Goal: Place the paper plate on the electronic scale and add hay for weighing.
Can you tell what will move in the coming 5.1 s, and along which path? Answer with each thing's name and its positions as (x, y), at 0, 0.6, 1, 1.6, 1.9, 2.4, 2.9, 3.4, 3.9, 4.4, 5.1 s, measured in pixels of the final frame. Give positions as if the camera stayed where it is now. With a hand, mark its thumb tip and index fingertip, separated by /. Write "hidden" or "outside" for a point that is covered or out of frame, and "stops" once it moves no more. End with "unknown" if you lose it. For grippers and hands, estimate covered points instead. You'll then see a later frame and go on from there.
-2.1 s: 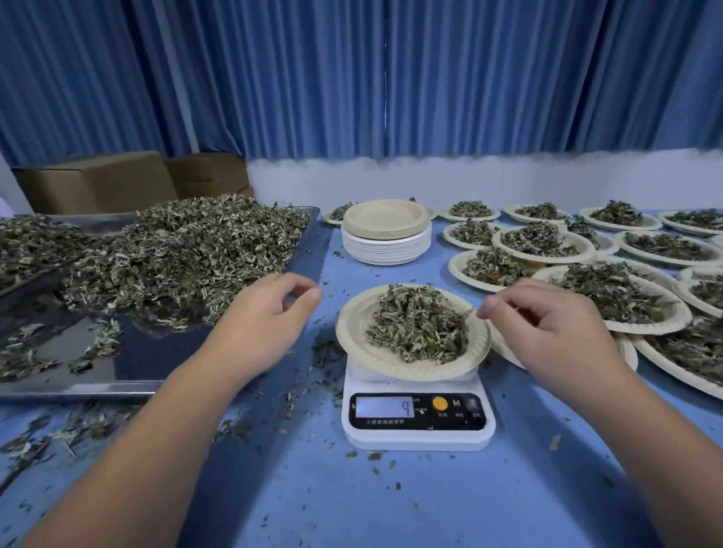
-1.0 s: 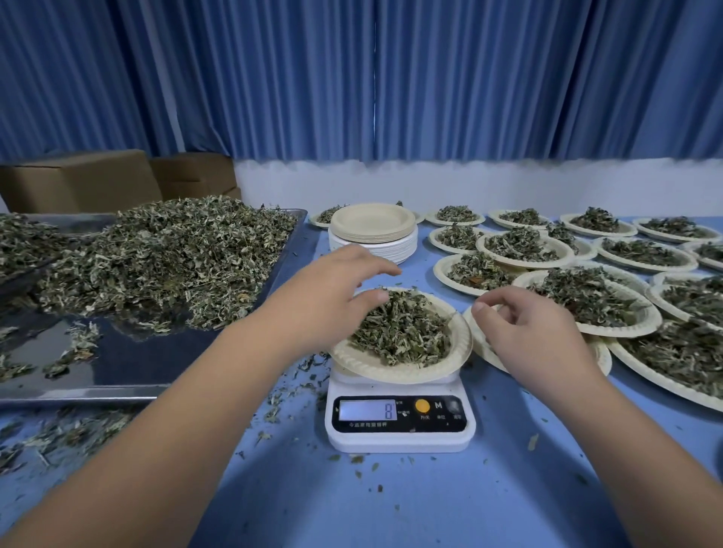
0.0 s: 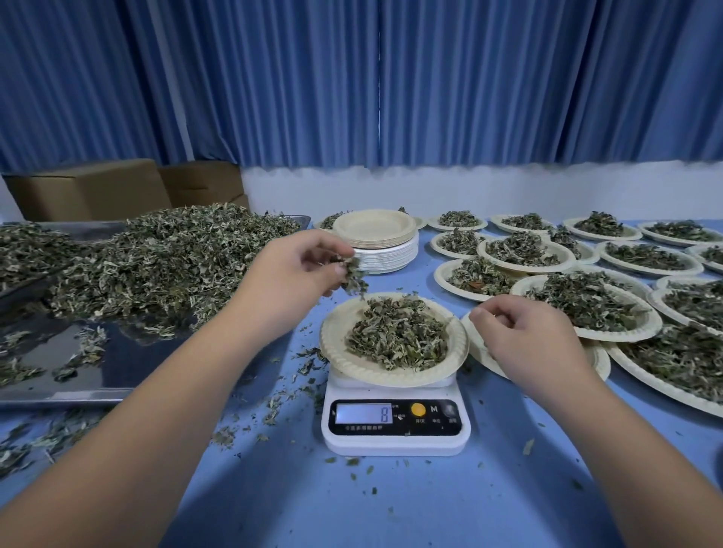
beige paper plate with hay: (394, 338) (394, 338) (394, 338) (394, 338) (394, 338) (394, 338) (394, 338) (394, 338) (393, 339) (454, 300) (658, 233)
pinch of hay: (351, 275) (214, 288) hidden hidden hidden hidden hidden hidden hidden hidden hidden
pinch of hay: hidden hidden hidden hidden hidden (402, 341) (379, 294) (248, 314) hidden hidden hidden
left hand: (342, 270)/(354, 256) (216, 282)/(227, 271) (233, 290)/(230, 283) (347, 318)/(357, 307) (374, 315)/(387, 302) (406, 353)/(413, 333) (364, 296)/(369, 289) (242, 297)/(243, 272) (331, 315)/(320, 297) (385, 300)/(387, 278) (509, 306)/(514, 282)
right hand: (477, 309)/(476, 335) (473, 313)/(472, 336) (474, 312)/(471, 334) (476, 316)/(470, 333) (474, 315)/(469, 333) (476, 313)/(470, 330) (476, 313)/(470, 331) (473, 315)/(469, 333) (463, 323)/(472, 357) (515, 296)/(510, 293) outside

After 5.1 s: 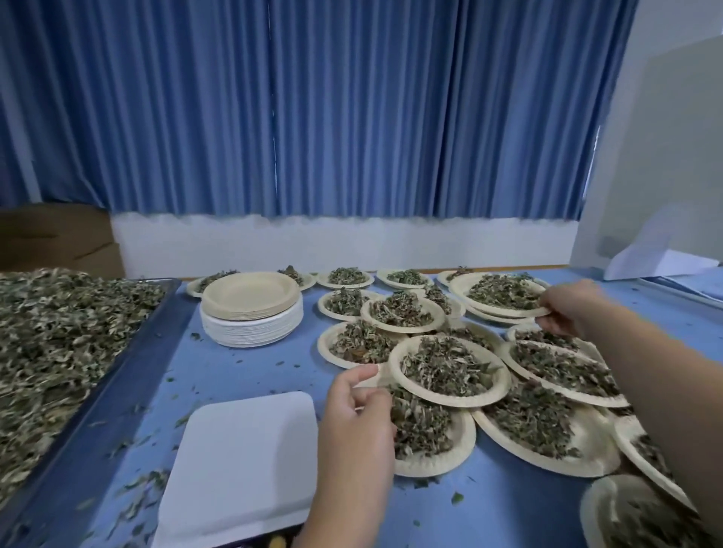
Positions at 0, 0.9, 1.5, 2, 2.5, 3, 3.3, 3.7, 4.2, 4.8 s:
beige paper plate with hay: (500, 294) (494, 318) (479, 319) stops
beige paper plate: (250, 293) (250, 293) (250, 293) (236, 294) (240, 296) (226, 288) (219, 351) (245, 427) (248, 441) (258, 436)
left hand: (379, 388)/(381, 363) (392, 394)/(407, 369) (24, 406)/(40, 419) (18, 419)/(8, 451) (24, 424)/outside outside outside outside outside (13, 397)/(33, 405)
right hand: (550, 307)/(549, 311) (516, 311)/(524, 317) (275, 328)/(279, 320) (219, 308)/(225, 287) (247, 303)/(257, 308) (233, 298)/(249, 304) (241, 390)/(229, 384) (271, 479)/(257, 474) (278, 453)/(263, 447) (313, 406)/(306, 422)

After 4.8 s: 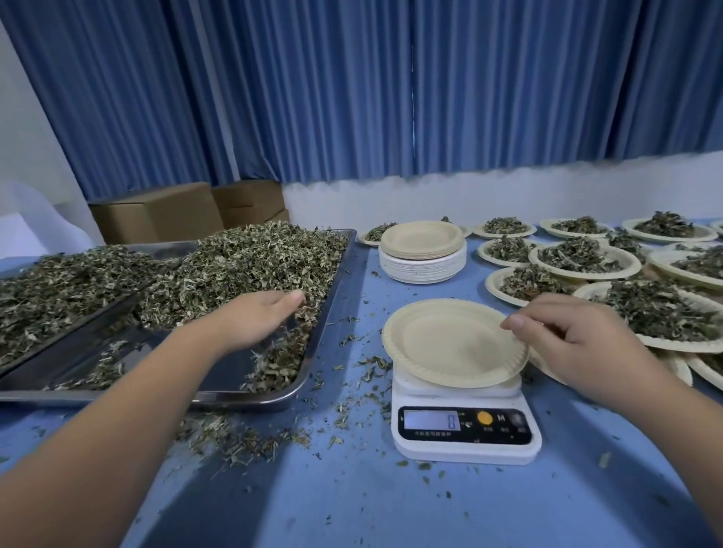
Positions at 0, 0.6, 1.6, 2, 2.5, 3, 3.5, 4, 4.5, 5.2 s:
handful of hay: hidden hidden (272, 375) (341, 289) (454, 353) (439, 350) stops
left hand: (304, 290)/(299, 303) (315, 366)/(311, 357) (301, 345)/(291, 363) (354, 248)/(354, 279) (499, 306)/(480, 322) (307, 269)/(286, 274) (316, 286)/(292, 285) (337, 262)/(322, 282) (343, 269)/(322, 298) (328, 309)/(306, 342)
right hand: (509, 321)/(501, 334) (509, 320)/(502, 339) (522, 315)/(516, 337) (527, 312)/(521, 336) (526, 315)/(522, 339) (526, 312)/(522, 335) (525, 308)/(521, 329) (527, 307)/(521, 329) (521, 308)/(518, 330) (528, 304)/(522, 330)

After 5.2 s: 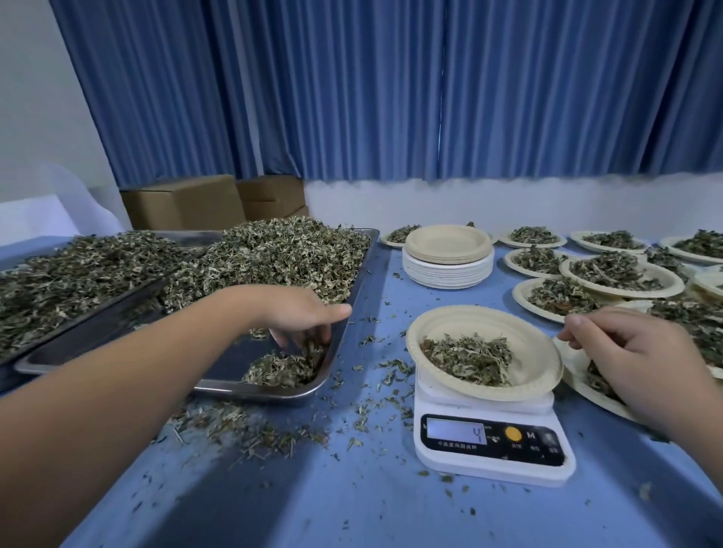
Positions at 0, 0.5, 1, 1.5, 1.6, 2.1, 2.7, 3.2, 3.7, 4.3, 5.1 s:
beige paper plate: (483, 351) (483, 351) (483, 351) (483, 351) (483, 351) (483, 351) (483, 351) (483, 351) (482, 351) (511, 331) outside
handful of hay: (282, 368) (291, 366) (300, 363) (312, 314) (336, 290) (484, 303) (486, 332) (486, 332) (486, 332) hidden hidden
left hand: (353, 308)/(326, 339) (355, 357)/(328, 368) (331, 359)/(310, 380) (336, 297)/(321, 321) (357, 266)/(347, 290) (511, 287)/(503, 297) (397, 291)/(407, 290) (377, 299)/(387, 301) (413, 327)/(408, 317) (439, 317)/(452, 321) outside
right hand: (566, 318)/(558, 344) (573, 322)/(562, 349) (574, 321)/(562, 347) (573, 318)/(563, 345) (573, 317)/(563, 344) (577, 317)/(565, 342) (571, 318)/(564, 345) (563, 328)/(558, 346) (567, 342)/(567, 374) (600, 344)/(587, 357) unknown

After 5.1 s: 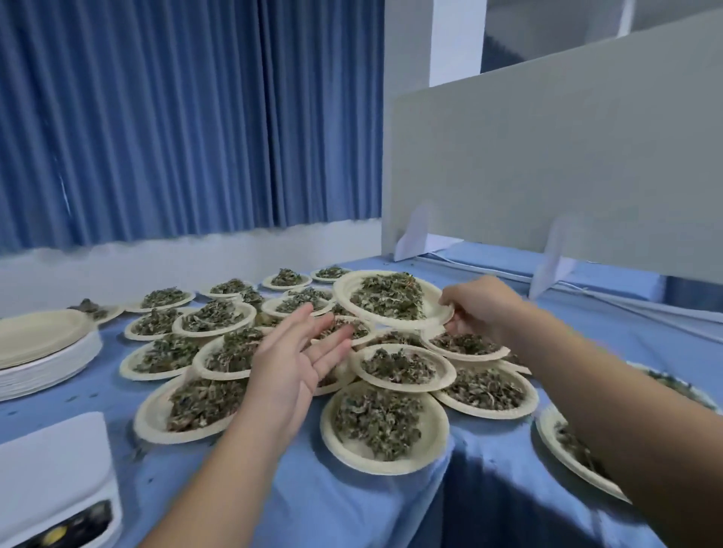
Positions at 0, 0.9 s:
left hand: (314, 323)/(313, 305) (279, 342)/(293, 329)
right hand: (444, 306)/(446, 308) (419, 310)/(417, 304)

